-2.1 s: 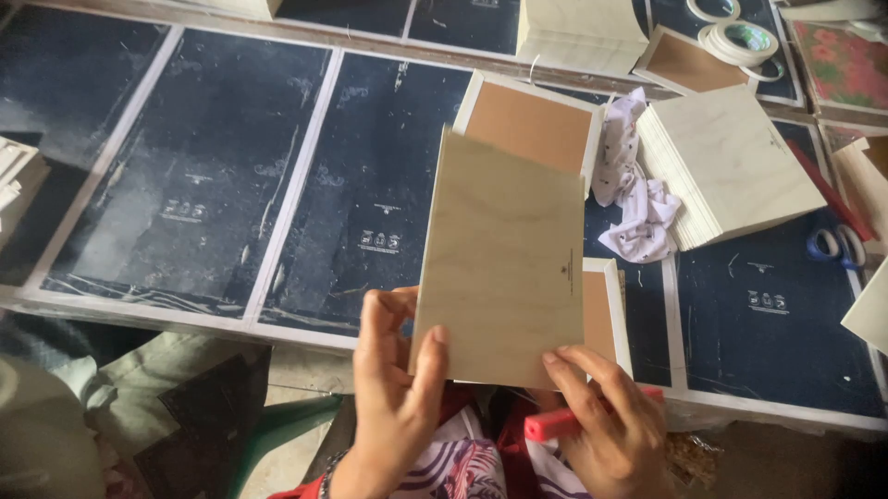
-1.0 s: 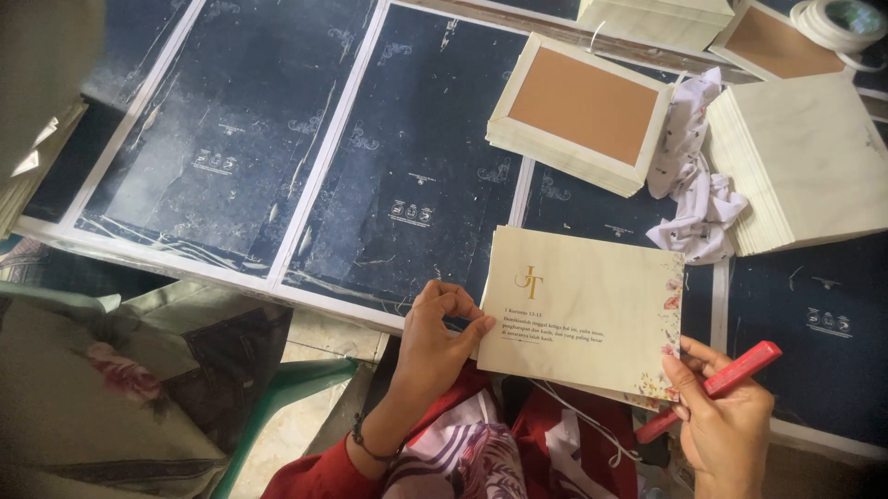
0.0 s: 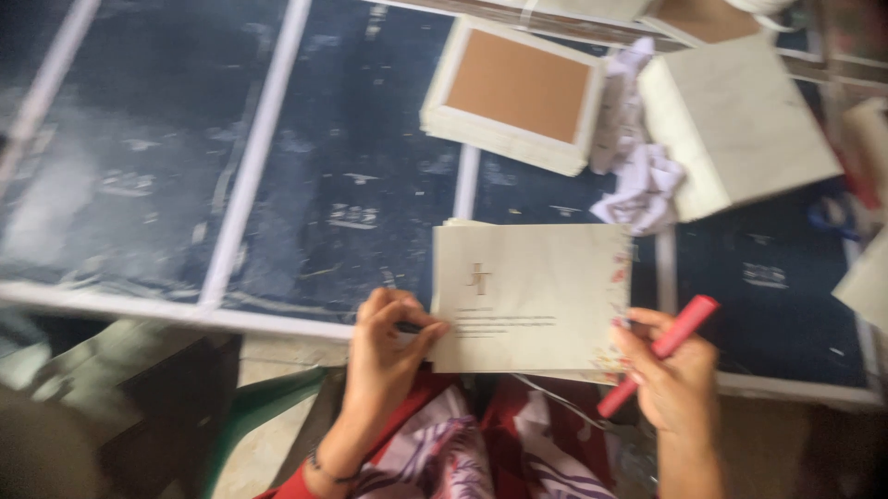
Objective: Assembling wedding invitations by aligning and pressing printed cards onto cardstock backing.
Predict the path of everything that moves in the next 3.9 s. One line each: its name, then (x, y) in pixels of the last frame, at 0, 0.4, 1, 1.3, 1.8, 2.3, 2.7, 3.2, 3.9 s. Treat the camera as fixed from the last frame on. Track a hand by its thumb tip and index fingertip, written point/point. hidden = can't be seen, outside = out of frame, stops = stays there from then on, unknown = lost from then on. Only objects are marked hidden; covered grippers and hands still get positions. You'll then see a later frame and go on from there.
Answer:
red utility knife: (659, 355) (652, 353) (676, 375) (690, 401) (662, 359) (651, 364) (650, 365) (649, 365) (625, 370)
cream printed invitation card: (531, 298) (510, 303) (522, 305) (502, 314) (513, 303) stops
left hand: (444, 325)/(435, 326) (433, 329)/(430, 327) (452, 337)/(420, 332) (452, 334)/(419, 330) (442, 321)/(416, 334) (445, 322)/(423, 339) (443, 321)/(423, 340) (446, 323)/(421, 337) (449, 323)/(437, 283)
right hand: (619, 332)/(627, 315) (604, 335)/(614, 328) (620, 357)/(628, 347) (588, 397)/(595, 385) (614, 342)/(622, 335) (607, 351)/(617, 344) (606, 351)/(615, 345) (606, 350)/(614, 343) (593, 362)/(599, 317)

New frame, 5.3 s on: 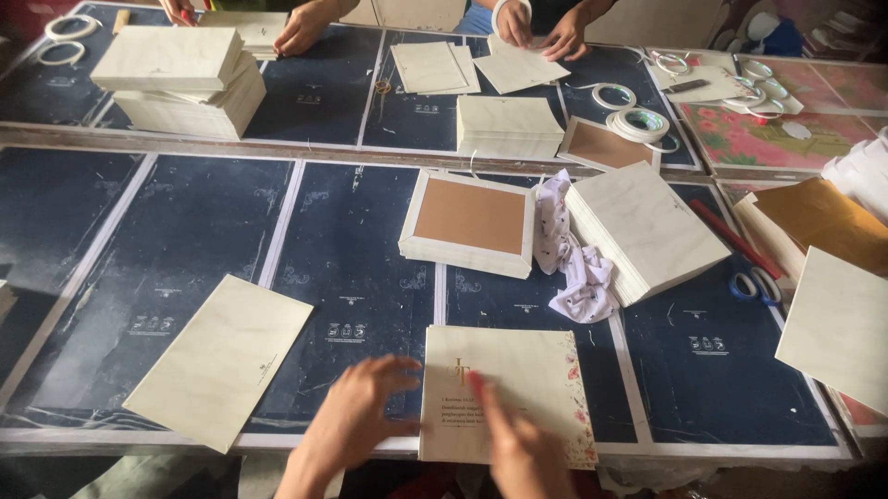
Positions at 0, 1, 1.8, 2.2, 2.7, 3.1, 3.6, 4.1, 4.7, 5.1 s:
red utility knife: (488, 402) (578, 398) (615, 429) (579, 451) outside (692, 471) (633, 441) (626, 438) (619, 436) (614, 437)
cream printed invitation card: (219, 360) (219, 360) (219, 360) (229, 359) (422, 346) (561, 379) (522, 387) (512, 393) (501, 395) (496, 396)
brown backing board with cream border: (472, 215) (487, 203) (498, 410) (489, 412) (489, 412) (489, 412) hidden hidden hidden hidden
left hand: (423, 431)/(425, 379) (443, 205)/(412, 186) (291, 383)/(255, 367) (170, 408)/(140, 408) (383, 431)/(359, 415) (446, 450)/(396, 377) (426, 412)/(415, 426) (429, 415)/(421, 418) (423, 419)/(415, 422) (420, 420)/(415, 424)
right hand: (504, 423)/(488, 373) (578, 408)/(584, 376) (586, 437)/(608, 438) (534, 476)/(562, 422) (467, 495)/(504, 433) (629, 435)/(656, 439) (600, 424)/(599, 395) (592, 421)/(596, 389) (582, 422)/(590, 402) (580, 422)/(586, 402)

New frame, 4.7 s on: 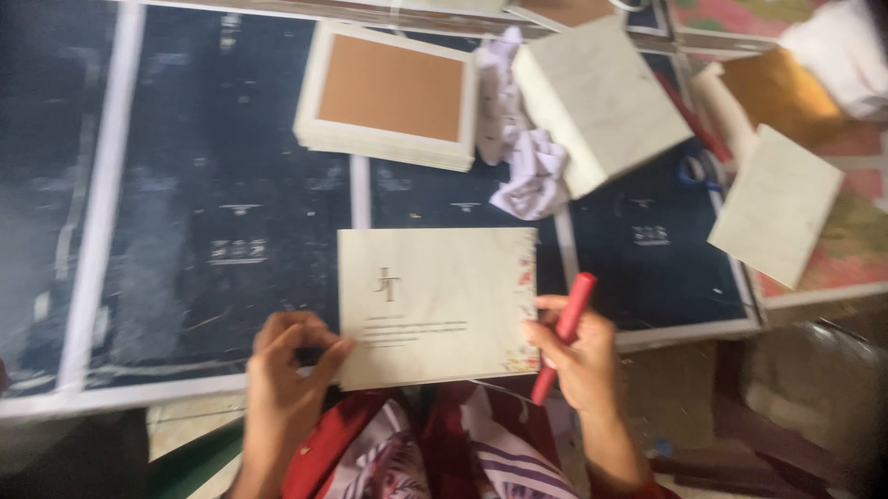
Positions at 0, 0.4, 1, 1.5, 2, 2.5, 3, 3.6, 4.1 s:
red utility knife: (563, 337) (559, 339) (555, 346) (532, 282) (493, 257) (480, 292) (480, 295) (543, 338) (526, 355)
cream printed invitation card: hidden (94, 299) (94, 299) (94, 299) (94, 299) (94, 299) (94, 299) (94, 299) (118, 297)
brown backing board with cream border: (393, 87) (393, 87) (393, 87) (393, 87) (393, 87) (394, 88) (389, 79) (452, 306) (450, 301)
left hand: (347, 344)/(338, 348) (346, 344)/(340, 348) (346, 345)/(310, 349) (359, 347)/(360, 298) (356, 350)/(348, 300) (368, 113)/(297, 82) (352, 100)/(287, 63) (386, 353)/(351, 346) (77, 370)/outside
right hand: (526, 327)/(535, 305) (524, 328)/(531, 306) (520, 337)/(518, 313) (529, 290)/(533, 252) (494, 253)/(489, 216) (486, 311)/(480, 264) (480, 307)/(483, 261) (501, 391)/(528, 307) (499, 379)/(509, 315)

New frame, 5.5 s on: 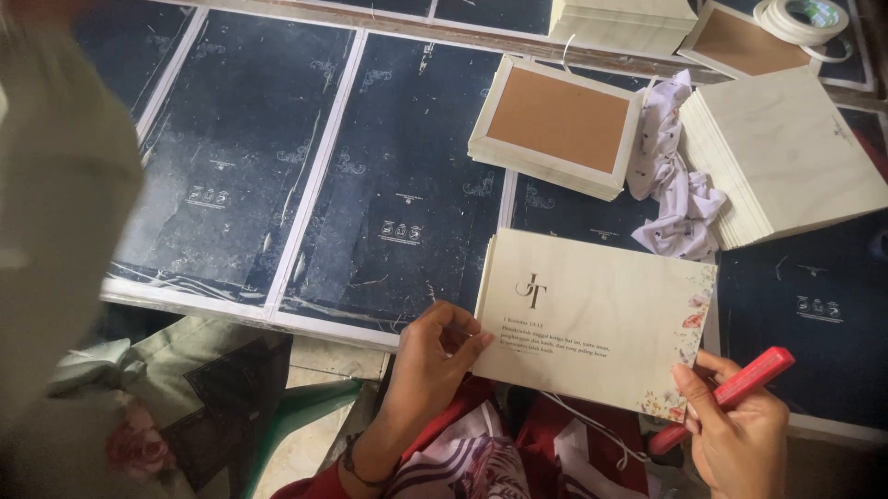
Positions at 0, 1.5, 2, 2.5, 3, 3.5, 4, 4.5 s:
red utility knife: (723, 399) (705, 391) (693, 383) (648, 374) (650, 375) (711, 332) (585, 277) (538, 312)
cream printed invitation card: (594, 323) (608, 309) (615, 310) (602, 314) (605, 309) (604, 317) stops
left hand: (488, 333)/(478, 338) (480, 337)/(468, 341) (479, 342)/(461, 339) (479, 340)/(462, 289) (480, 339)/(490, 300) (490, 358)/(494, 310) (486, 358)/(488, 308) (524, 140)/(483, 122)
right hand: (682, 370)/(687, 360) (656, 369)/(668, 349) (650, 370)/(677, 345) (626, 387)/(642, 338) (634, 385)/(643, 337) (706, 346)/(716, 308) (601, 295)/(583, 243) (563, 345)/(541, 290)

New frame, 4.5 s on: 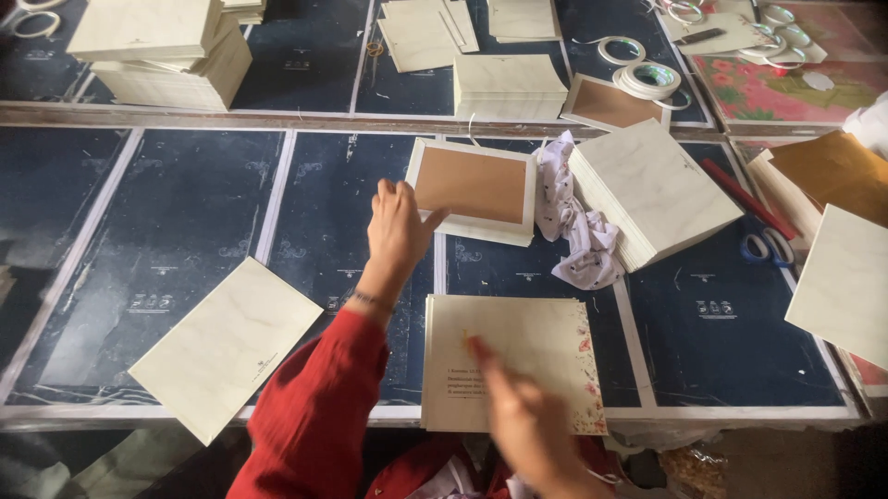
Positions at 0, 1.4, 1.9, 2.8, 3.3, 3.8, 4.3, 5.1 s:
red utility knife: (481, 360) (676, 405) (623, 428) (661, 408) (553, 431) (656, 419) (632, 413) (627, 411)
cream printed invitation card: (225, 348) (225, 348) (225, 348) (244, 359) (376, 454) (539, 349) (512, 364) (515, 361)
brown backing board with cream border: (470, 184) (506, 213) (519, 393) (516, 362) (516, 362) hidden hidden hidden
left hand: (446, 209)/(408, 199) (439, 239)/(456, 214) (480, 463)/(425, 390) (233, 333)/(215, 311) (367, 390)/(380, 391) (422, 344)/(431, 364) (432, 385)/(422, 388) (433, 388)/(421, 390)
right hand: (510, 387)/(478, 340) (652, 392)/(653, 384) (590, 488)/(623, 389) (630, 434)/(639, 407) (528, 447)/(504, 417) (625, 403)/(637, 394) (597, 396)/(605, 362) (594, 395)/(606, 369)

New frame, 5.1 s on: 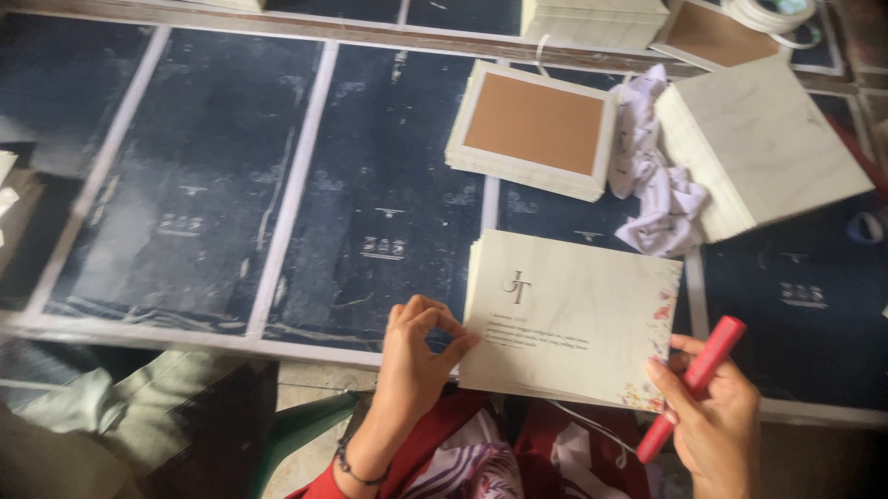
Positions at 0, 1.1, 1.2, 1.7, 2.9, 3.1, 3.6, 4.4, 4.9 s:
red utility knife: (690, 388) (681, 381) (680, 381) (636, 361) (638, 303) (485, 310) (559, 329) (735, 406) (654, 374)
cream printed invitation card: (570, 320) (554, 324) (554, 324) (551, 326) (558, 326) (558, 326) (558, 326) (558, 326) hidden
brown backing board with cream border: (534, 123) (534, 123) (534, 123) (534, 123) (534, 123) (534, 123) (530, 123) (573, 297) (558, 324)
left hand: (476, 338)/(463, 339) (464, 343)/(448, 346) (464, 344)/(447, 345) (461, 343)/(423, 306) (477, 359)/(479, 316) (471, 211)/(465, 220) (501, 152)/(431, 114) (486, 329)/(459, 316) (480, 362)/(464, 315)
right hand: (653, 367)/(670, 341) (641, 367)/(654, 348) (640, 366)/(654, 349) (633, 371)/(633, 324) (637, 294)/(650, 262) (506, 337)/(488, 290) (571, 355)/(564, 303) (697, 392)/(707, 345) (613, 408)/(645, 378)

